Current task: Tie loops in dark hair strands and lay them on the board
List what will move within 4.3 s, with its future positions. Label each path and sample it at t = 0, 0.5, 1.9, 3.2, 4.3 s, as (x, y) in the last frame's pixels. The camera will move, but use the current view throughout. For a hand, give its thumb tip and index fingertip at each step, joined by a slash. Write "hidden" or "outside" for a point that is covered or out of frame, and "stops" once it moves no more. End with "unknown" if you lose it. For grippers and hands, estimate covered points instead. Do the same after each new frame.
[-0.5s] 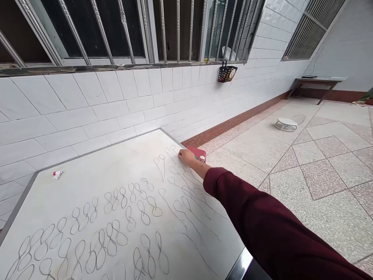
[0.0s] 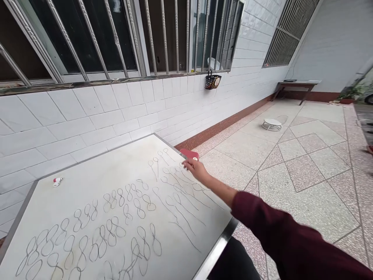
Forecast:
dark hair strand: (182, 166) outside outside outside outside
right hand: (186, 165)/(183, 167) outside outside outside outside

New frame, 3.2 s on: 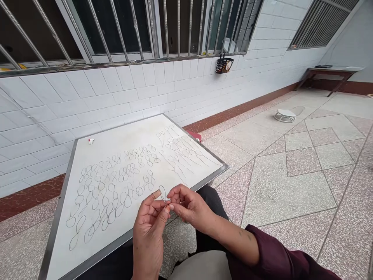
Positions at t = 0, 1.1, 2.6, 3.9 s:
dark hair strand: (165, 197) (170, 203) (177, 220) (165, 216)
left hand: (166, 206)/(158, 193) (171, 212)/(163, 197) (174, 219)/(163, 197) (167, 213)/(164, 208)
right hand: (168, 208)/(169, 201) (175, 216)/(169, 205) (184, 211)/(178, 217) (173, 217)/(174, 222)

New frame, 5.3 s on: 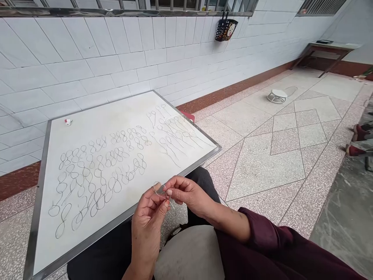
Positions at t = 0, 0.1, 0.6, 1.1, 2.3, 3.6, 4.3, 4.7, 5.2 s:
dark hair strand: (163, 195) (163, 195) (164, 196) (164, 195) (162, 197) (160, 202) (159, 199) (157, 202) (153, 205)
left hand: (167, 199)/(159, 186) (166, 200)/(158, 187) (168, 200)/(161, 187) (167, 199)/(162, 190) (163, 201)/(161, 194) (160, 203)/(157, 194) (160, 202)/(157, 197) (159, 206)/(154, 197) (153, 205)/(147, 195)
right hand: (166, 193)/(165, 191) (167, 192)/(166, 190) (167, 193)/(167, 191) (168, 192)/(168, 187) (167, 192)/(165, 192) (165, 214)/(163, 202) (162, 211)/(160, 199) (161, 216)/(161, 202) (160, 223)/(159, 205)

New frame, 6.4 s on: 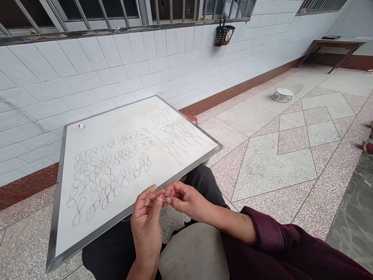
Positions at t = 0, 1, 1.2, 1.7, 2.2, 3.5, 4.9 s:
left hand: (160, 196)/(153, 187) (161, 199)/(154, 189) (164, 198)/(156, 188) (167, 200)/(163, 189) (165, 198)/(160, 188) (167, 198)/(163, 187) (164, 197)/(161, 188)
right hand: (164, 201)/(167, 199) (165, 199)/(167, 198) (166, 202)/(166, 199) (167, 190)/(168, 193) (169, 188)/(171, 191) (166, 193)/(169, 194) (167, 205)/(164, 193)

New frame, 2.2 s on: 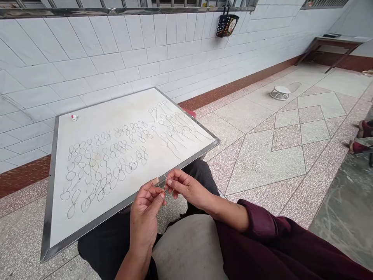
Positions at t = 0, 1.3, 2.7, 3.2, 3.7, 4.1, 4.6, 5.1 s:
dark hair strand: (164, 188) (162, 190) (158, 186) (165, 180) (167, 176) (159, 184) stops
left hand: (163, 191)/(157, 181) (164, 191)/(160, 180) (161, 190)/(157, 181) (157, 195)/(149, 182) (165, 203)/(157, 189) (157, 183)/(150, 174) stops
right hand: (167, 181)/(168, 184) (163, 186)/(166, 187) (164, 197)/(161, 186) (167, 180)/(167, 174) (166, 173)/(168, 166) (160, 189)/(164, 176) (160, 194)/(163, 179) (159, 195)/(162, 181)

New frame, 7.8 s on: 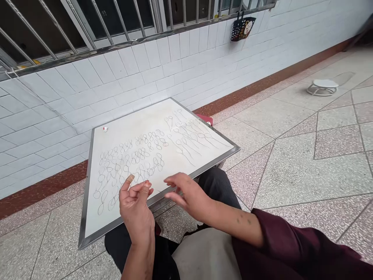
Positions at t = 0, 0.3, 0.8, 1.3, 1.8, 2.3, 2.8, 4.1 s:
dark hair strand: (153, 189) (159, 191) (161, 191) (162, 191) (166, 192) (167, 198) (180, 191) (185, 195)
left hand: (148, 181)/(133, 176) (156, 182)/(141, 176) (158, 184)/(145, 176) (159, 185)/(147, 178) (160, 183)/(144, 174) (156, 183)/(142, 173) (181, 193)/(168, 178) (180, 201)/(174, 192)
right hand: (167, 195)/(165, 185) (164, 193)/(158, 188) (166, 196)/(161, 192) (170, 194)/(162, 196) (171, 197)/(169, 196) (185, 214)/(186, 218) (182, 190)/(180, 186) (183, 192)/(186, 191)

